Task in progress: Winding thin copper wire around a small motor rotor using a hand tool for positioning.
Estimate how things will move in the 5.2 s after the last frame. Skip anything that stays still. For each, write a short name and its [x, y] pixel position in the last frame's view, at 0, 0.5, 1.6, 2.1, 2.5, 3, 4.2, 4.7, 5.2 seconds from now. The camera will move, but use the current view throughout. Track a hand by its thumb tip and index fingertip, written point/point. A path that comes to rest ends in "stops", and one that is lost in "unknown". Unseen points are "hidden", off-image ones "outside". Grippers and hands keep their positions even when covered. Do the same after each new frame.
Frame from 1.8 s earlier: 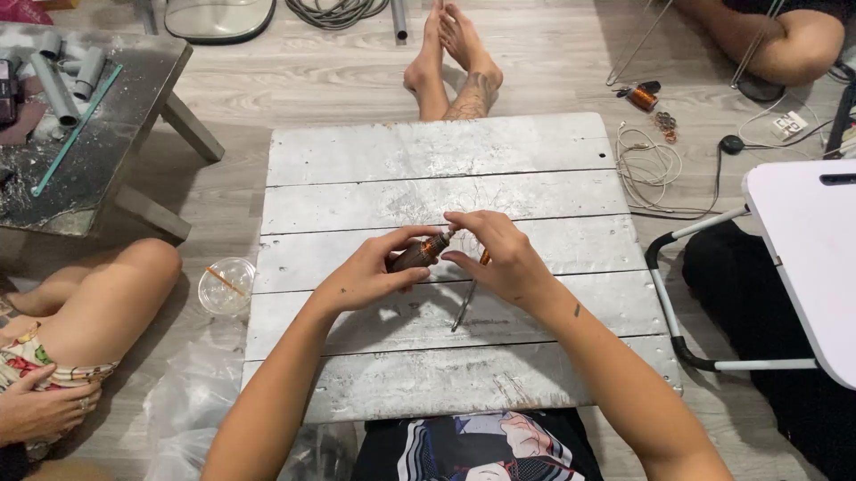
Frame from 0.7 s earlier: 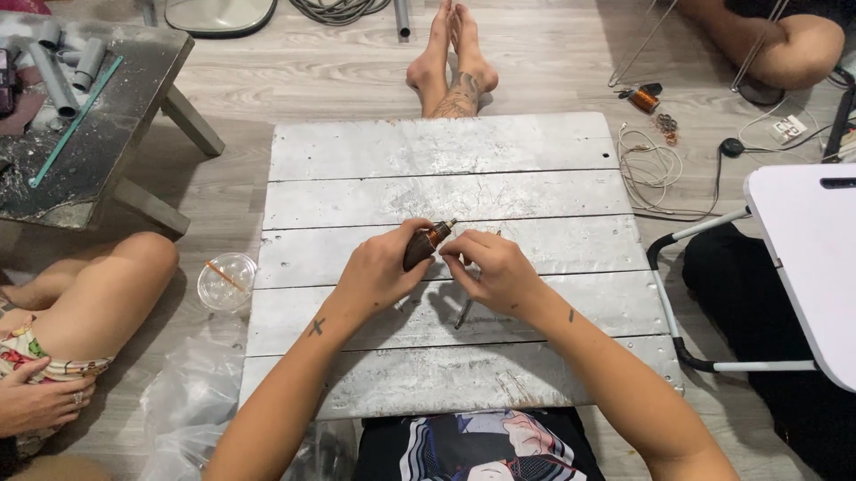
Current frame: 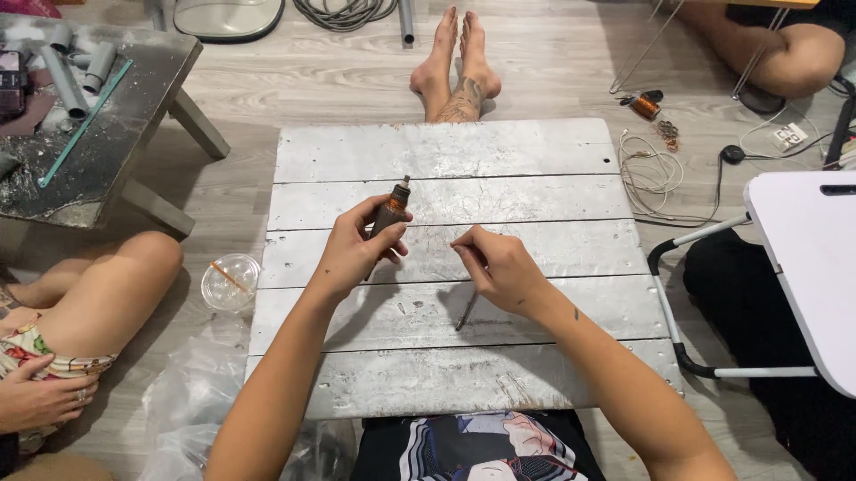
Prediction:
small motor rotor with copper windings: [389, 218] [371, 215] [384, 224] [421, 246] [428, 264] [447, 301] [429, 292] [424, 269] [415, 254]
left hand: [403, 226]/[398, 197] [372, 208]/[388, 191] [386, 209]/[402, 216] [434, 246]/[432, 256] [442, 270]/[438, 274] [456, 315]/[437, 316] [434, 303]/[427, 313] [445, 278]/[427, 279] [435, 257]/[422, 260]
right hand: [460, 248]/[457, 248] [477, 233]/[472, 234] [474, 233]/[474, 192] [444, 262]/[447, 256] [460, 270]/[458, 268] [457, 266]/[455, 264] [456, 275]/[458, 271] [447, 266]/[445, 265] [446, 272]/[446, 272]

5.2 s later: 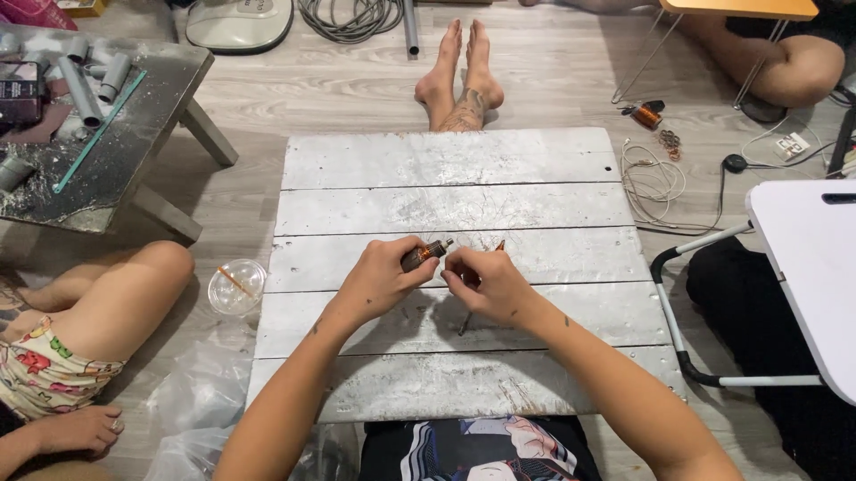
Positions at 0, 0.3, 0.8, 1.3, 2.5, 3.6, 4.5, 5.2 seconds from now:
small motor rotor with copper windings: [417, 257] [422, 270] [436, 292] [430, 281] [396, 233] [98, 84] [219, 130] [431, 214]
left hand: [437, 260]/[424, 263] [441, 276]/[434, 277] [446, 306]/[438, 296] [445, 295]/[430, 286] [413, 232]/[417, 246] [53, 21]/[101, 47] [222, 109]/[238, 121] [455, 214]/[444, 214]
right hand: [447, 275]/[447, 275] [449, 277]/[448, 271] [450, 263]/[454, 272] [445, 268]/[449, 271] [452, 259]/[442, 248] [585, 168]/[576, 162] [592, 200]/[574, 186] [520, 459]/[533, 460]

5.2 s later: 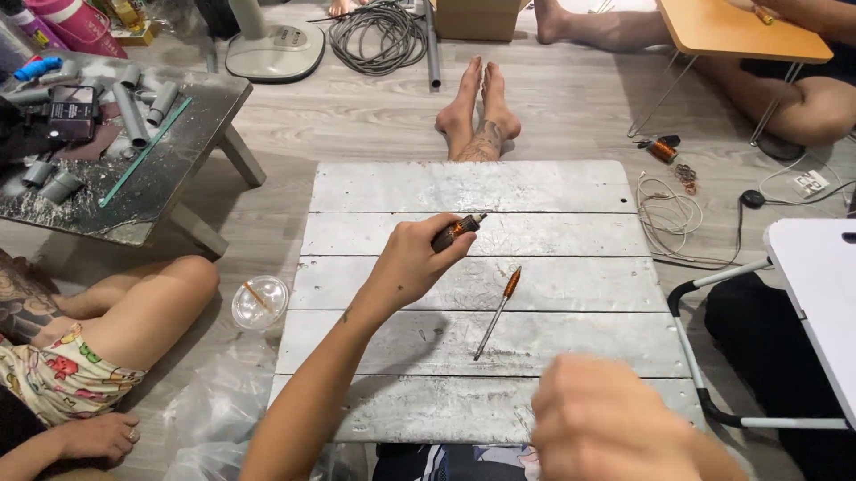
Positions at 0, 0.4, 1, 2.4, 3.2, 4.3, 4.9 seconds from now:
small motor rotor with copper windings: [449, 234] [445, 237] [444, 238] [476, 308] [445, 265] [443, 255] [449, 285]
left hand: [473, 235]/[462, 234] [465, 240]/[457, 243] [465, 240]/[457, 245] [480, 324]/[474, 306] [460, 283]/[456, 261] [456, 272]/[448, 255] [466, 304]/[457, 292]
right hand: [532, 468]/[545, 471] [495, 477]/[501, 479] [505, 410]/[500, 422] [486, 273]/[481, 271] [485, 282]/[490, 286] [476, 280]/[481, 276] [474, 285]/[475, 283]

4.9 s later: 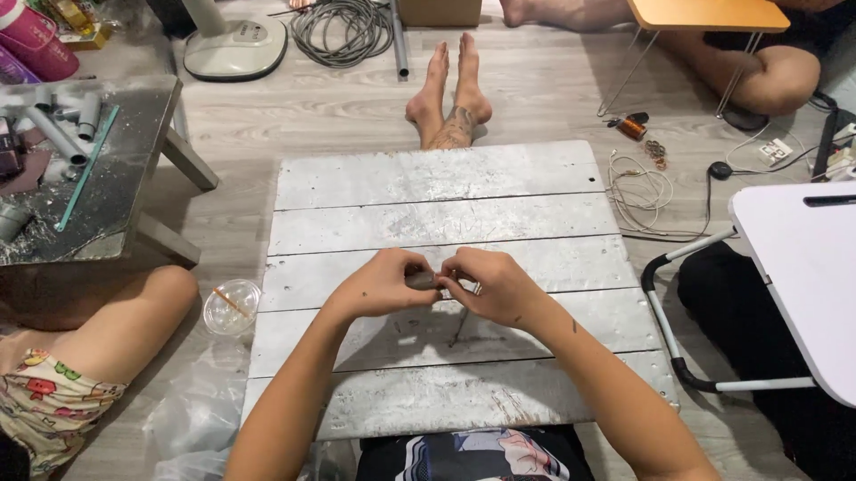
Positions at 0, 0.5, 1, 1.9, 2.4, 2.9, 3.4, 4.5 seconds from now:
small motor rotor with copper windings: [421, 279] [412, 275] [417, 274] [348, 201] [318, 196] [258, 188] [255, 190] [215, 191]
pen with orange grip: [463, 321] [463, 321] [463, 321] [447, 260] [445, 264] [446, 261] [484, 289] [515, 257]
left hand: [439, 297]/[430, 286] [420, 295]/[414, 288] [434, 291]/[426, 281] [364, 204]/[367, 206] [326, 188]/[331, 191] [265, 173]/[271, 183] [262, 175]/[266, 184] [215, 177]/[223, 187]
right hand: [445, 277]/[445, 276] [447, 274]/[443, 269] [441, 273]/[435, 273] [478, 251]/[474, 252] [467, 273]/[481, 261] [472, 280]/[477, 258] [489, 246]/[503, 241] [526, 261]/[498, 195]

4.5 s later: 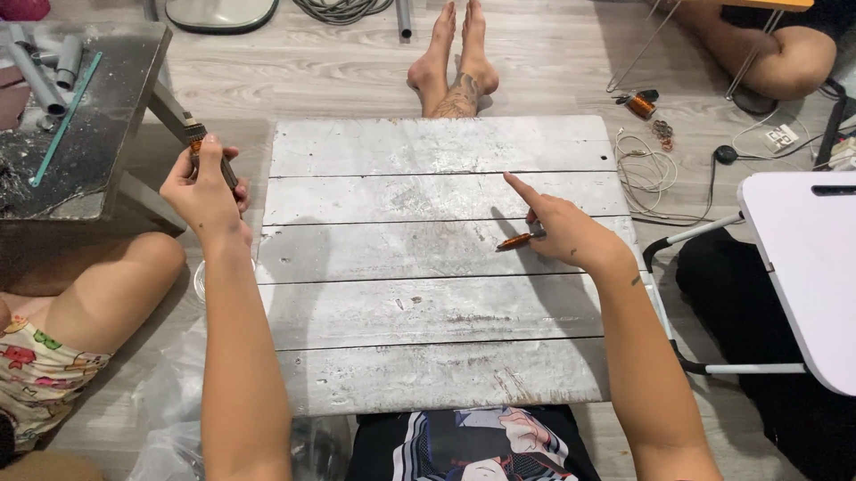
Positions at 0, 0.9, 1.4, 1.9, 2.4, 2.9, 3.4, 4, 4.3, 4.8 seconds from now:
small motor rotor with copper windings: [206, 154] [429, 241] [443, 274] [427, 258] [416, 237] [439, 270] [411, 250] [418, 237] [414, 235] [437, 282]
pen with orange grip: [524, 239] [552, 232] stops
left hand: [206, 138]/[215, 149] [453, 254]/[447, 229] [455, 296]/[440, 261] [431, 233]/[443, 241] [421, 228]/[424, 223] [446, 266]/[437, 264] [417, 243]/[419, 238] [423, 235]/[417, 229] [423, 232]/[414, 226] [436, 277]/[433, 272]
right hand: [535, 244]/[509, 173] [453, 275]/[461, 249] [470, 261]/[465, 263] [464, 252]/[457, 251] [455, 256]/[453, 253] [458, 250]/[459, 248] [455, 250]/[451, 248] [450, 260]/[443, 257] [455, 249]/[448, 252] [455, 250]/[453, 248]

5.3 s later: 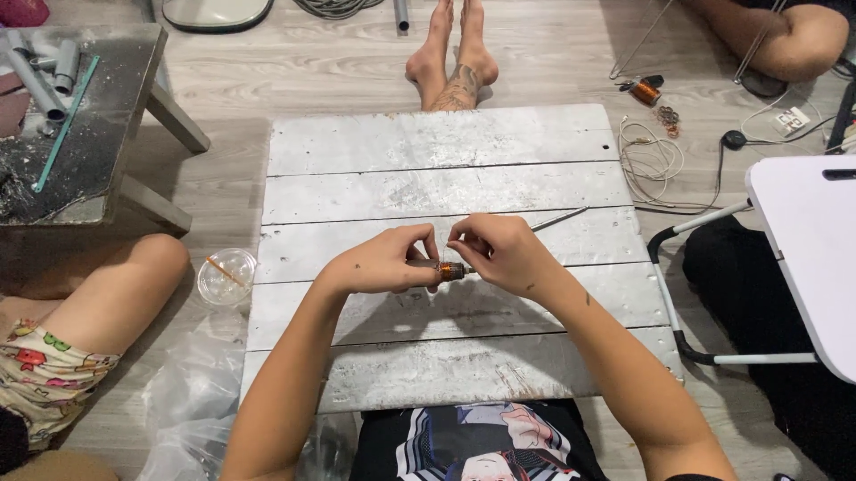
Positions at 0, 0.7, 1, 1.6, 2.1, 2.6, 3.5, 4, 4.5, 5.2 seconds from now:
small motor rotor with copper windings: [433, 271] [418, 242] [412, 236] [416, 243] [421, 240] [428, 274] [415, 229] [399, 245] [408, 311] [418, 304]
left hand: [436, 276]/[434, 268] [426, 234]/[419, 236] [420, 225]/[411, 226] [425, 238]/[412, 238] [430, 234]/[421, 233] [439, 274]/[424, 273] [425, 221]/[419, 221] [411, 253]/[414, 245] [413, 323]/[406, 295] [414, 297]/[409, 295]
right hand: [458, 241]/[454, 236] [443, 256]/[441, 251] [445, 247]/[443, 247] [442, 255]/[437, 255] [444, 248]/[444, 248] [448, 255]/[441, 251] [442, 245]/[438, 242] [446, 244]/[444, 245] [464, 228]/[457, 226] [472, 229]/[466, 226]

